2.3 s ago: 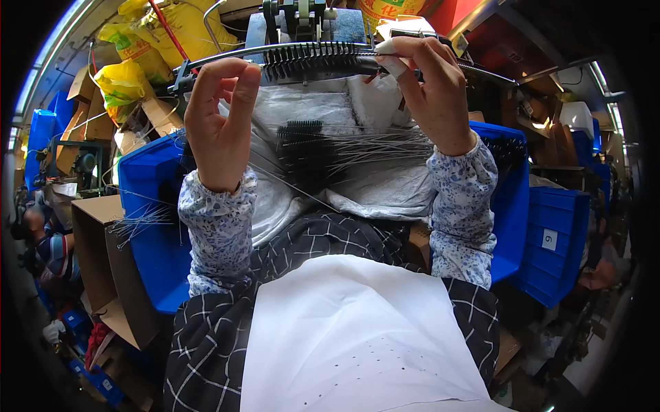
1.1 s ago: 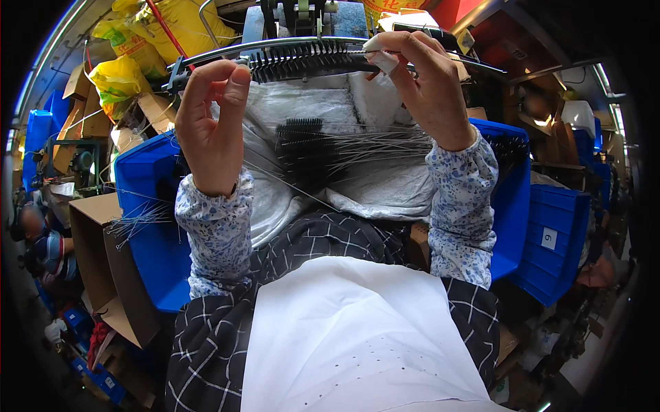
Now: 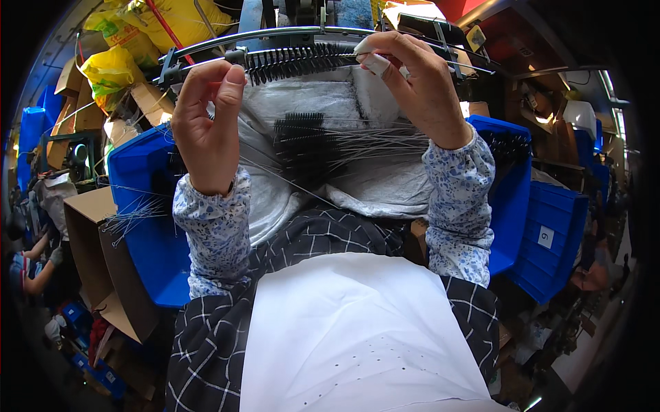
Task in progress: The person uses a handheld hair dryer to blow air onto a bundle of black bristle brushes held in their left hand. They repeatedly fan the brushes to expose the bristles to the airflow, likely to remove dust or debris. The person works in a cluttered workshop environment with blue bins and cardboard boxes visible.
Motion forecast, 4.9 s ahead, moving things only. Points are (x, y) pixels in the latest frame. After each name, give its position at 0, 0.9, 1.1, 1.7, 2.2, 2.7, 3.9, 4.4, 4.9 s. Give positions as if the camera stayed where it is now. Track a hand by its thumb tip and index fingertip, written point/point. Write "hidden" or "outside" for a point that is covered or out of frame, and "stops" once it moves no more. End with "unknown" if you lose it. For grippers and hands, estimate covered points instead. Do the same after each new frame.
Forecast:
black bristle wire brush: (304, 61) (314, 122) (314, 122) (314, 122) (314, 122) (314, 122) (314, 122) (314, 122) hidden
black bristle wire brush: hidden (209, 118) (208, 121) (355, 11) (352, 3) (358, 5) (341, 4) (375, 12) (322, 120)
black bristle wire brush: hidden (204, 173) (205, 173) (202, 171) (98, 166) (121, 187) (118, 180) (188, 126) (350, 26)
left hand: (236, 75)/(237, 68) (172, 157)/(175, 152) (174, 152)/(176, 149) (166, 142)/(170, 140) (71, 189)/(64, 181) (86, 198)/(81, 183) (83, 197)/(81, 183) (138, 126)/(141, 116) (184, 130)/(183, 126)
right hand: (369, 63)/(364, 47) (237, 156)/(235, 138) (229, 152)/(226, 135) (365, 15)/(364, 6) (364, 15)/(360, 1) (381, 28)/(389, 13) (367, 22)/(374, 8) (425, 25)/(420, 20) (362, 33)/(361, 22)

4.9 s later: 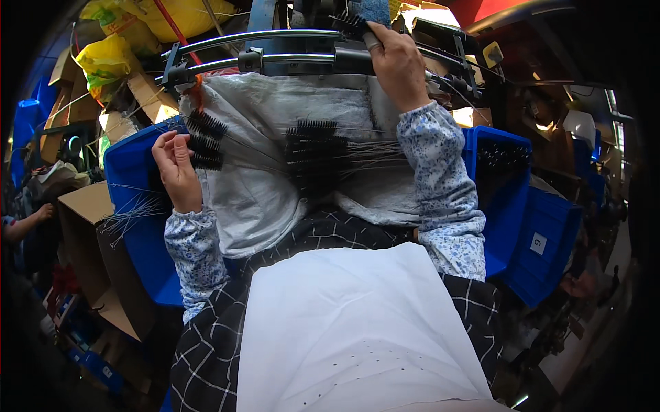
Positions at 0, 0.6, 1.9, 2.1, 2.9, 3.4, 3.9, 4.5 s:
black bristle wire brush: (356, 28) (362, 10) outside (312, 0) (388, 7) (360, 56) (323, 127) (323, 127)
black bristle wire brush: (204, 160) (196, 163) (115, 208) (117, 204) (187, 124) (291, 101) (375, 10) (367, 3)
sliding metal carriage with dark grip: (363, 61) (363, 61) (329, 61) (307, 61) (380, 63) stops
left hand: (179, 138)/(178, 133) (166, 159)/(171, 157) (85, 209)/(73, 213) (87, 215)/(74, 211) (136, 130)/(140, 117) (253, 97)/(260, 90) (188, 115)/(188, 119) (73, 186)/(76, 177)
right hand: (370, 39)/(370, 26) (382, 17)/(373, 6) (356, 20)/(366, 4) (342, 17)/(352, 1) (424, 19)/(425, 14) (321, 110)/(318, 94) (386, 17)/(386, 8) (392, 13)/(381, 3)

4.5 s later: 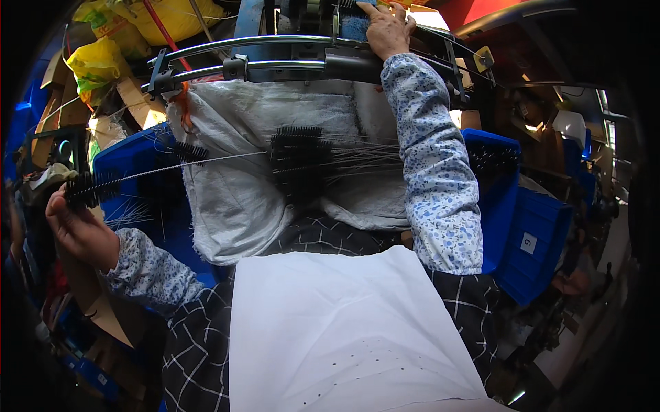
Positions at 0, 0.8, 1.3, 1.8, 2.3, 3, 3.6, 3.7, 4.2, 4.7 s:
black bristle wire brush: (351, 6) (335, 5) (303, 2) (347, 5) (369, 9) (309, 115) stops
black bristle wire brush: (191, 152) (191, 152) (191, 152) (191, 152) (191, 152) (188, 153) (135, 158) (97, 185) (79, 198) (72, 205)
sliding metal carriage with dark grip: (357, 66) (331, 65) (296, 64) (341, 62) (352, 63) (352, 63) (352, 63) (352, 63) (336, 63) (295, 61)
left hand: (62, 196)/(64, 187) (53, 222)/(59, 202) (52, 219)/(58, 201) (65, 203)/(69, 189) (126, 118)/(132, 107) (163, 137)/(162, 140) (95, 162)/(102, 156) (63, 194)/(67, 185) (62, 201)/(50, 205) (57, 209)/(47, 212)
right hand: (374, 17)/(364, 6) (362, 26)/(372, 11) (333, 17)/(341, 5) (370, 26)/(377, 11) (418, 32)/(414, 27) (369, 21)/(368, 11) (370, 12)/(360, 1) (369, 14)/outside (365, 24)/(376, 9) (331, 18)/(338, 6)

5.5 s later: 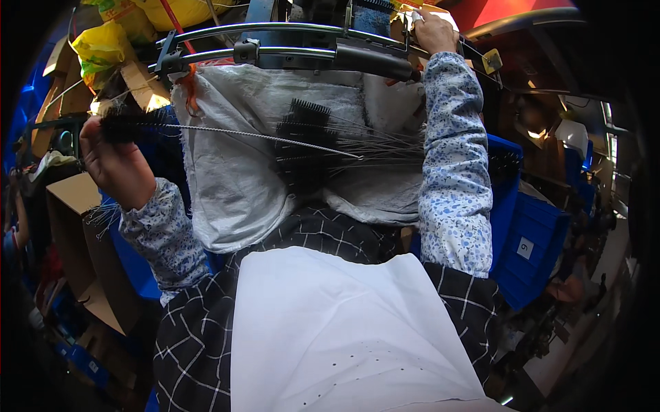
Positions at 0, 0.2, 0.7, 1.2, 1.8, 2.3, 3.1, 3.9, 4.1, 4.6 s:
black bristle wire brush: (137, 125) (194, 106) (305, 42) (371, 9) (370, 4) outside outside (356, 1) (380, 5) (401, 31)
sliding metal carriage with dark grip: (373, 60) (375, 61) (375, 61) (375, 61) (366, 60) (347, 57) (301, 53) (350, 58) (379, 62) (378, 63)
left hand: (92, 134)/(93, 123) (145, 102)/(153, 92) (208, 107)/(216, 104) (214, 139)/(211, 138) stops
right hand: (415, 17)/(419, 13) (435, 34)/(432, 27) (341, 53)/(341, 42) (386, 18)/(385, 9) (387, 19)/(392, 0) (380, 21)/(391, 7) (342, 12)/outside (380, 24)/(390, 9) (408, 23)/(414, 15) (462, 64)/(456, 52)

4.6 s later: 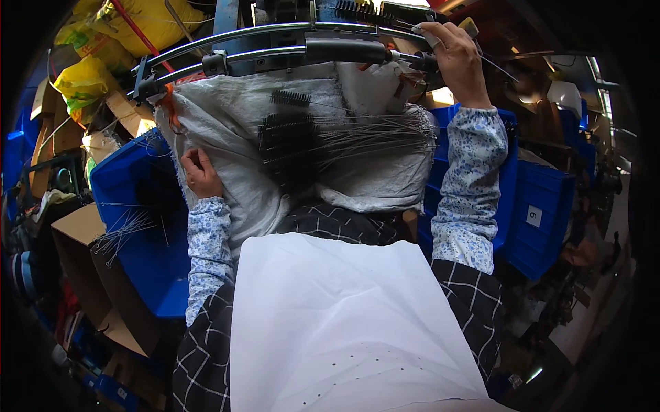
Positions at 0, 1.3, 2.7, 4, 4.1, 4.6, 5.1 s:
bundle of trimmed black brushes: (317, 144) (328, 148) (511, 162) (488, 147) stops
fanned bundle of black bristle brushes: (150, 218) (150, 218) (150, 218) (150, 218) (150, 218) (150, 218) (136, 216)
left hand: (202, 149)/(198, 149) (200, 143)/(193, 143) (190, 147)/(180, 146) (172, 206)/(172, 207) (175, 213)/(171, 214) (169, 213)/(165, 201) (135, 213)/(130, 200)
right hand: (433, 36)/(425, 25) (383, 158)/(377, 128) (482, 195)/(496, 199) (474, 165)/(490, 162) (475, 163)/(490, 156) (470, 181)/(483, 168) (463, 173)/(473, 160)

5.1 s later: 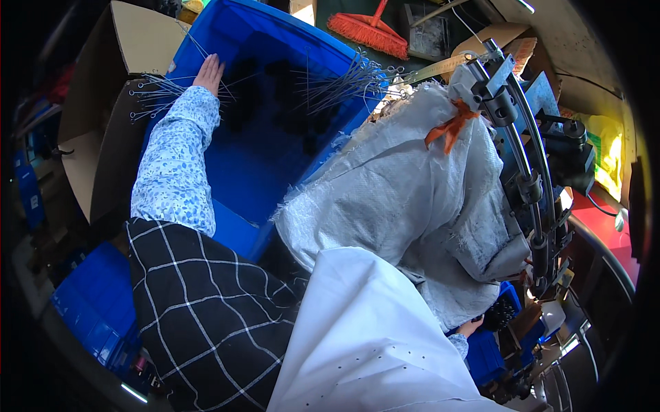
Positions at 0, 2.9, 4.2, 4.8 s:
fanned bundle of black bristle brushes: (220, 98) (461, 300) (400, 365) (407, 352)
black hair dryer: hidden (551, 208) (479, 345) (502, 335)
left hand: (214, 83)/(221, 65) (363, 287)/(355, 297) (325, 333)/(354, 299) (345, 326)/(358, 281)
right hand: (473, 313)/(484, 312) (532, 224)/(535, 229) (470, 346)/(485, 350) (471, 346)/(488, 342)

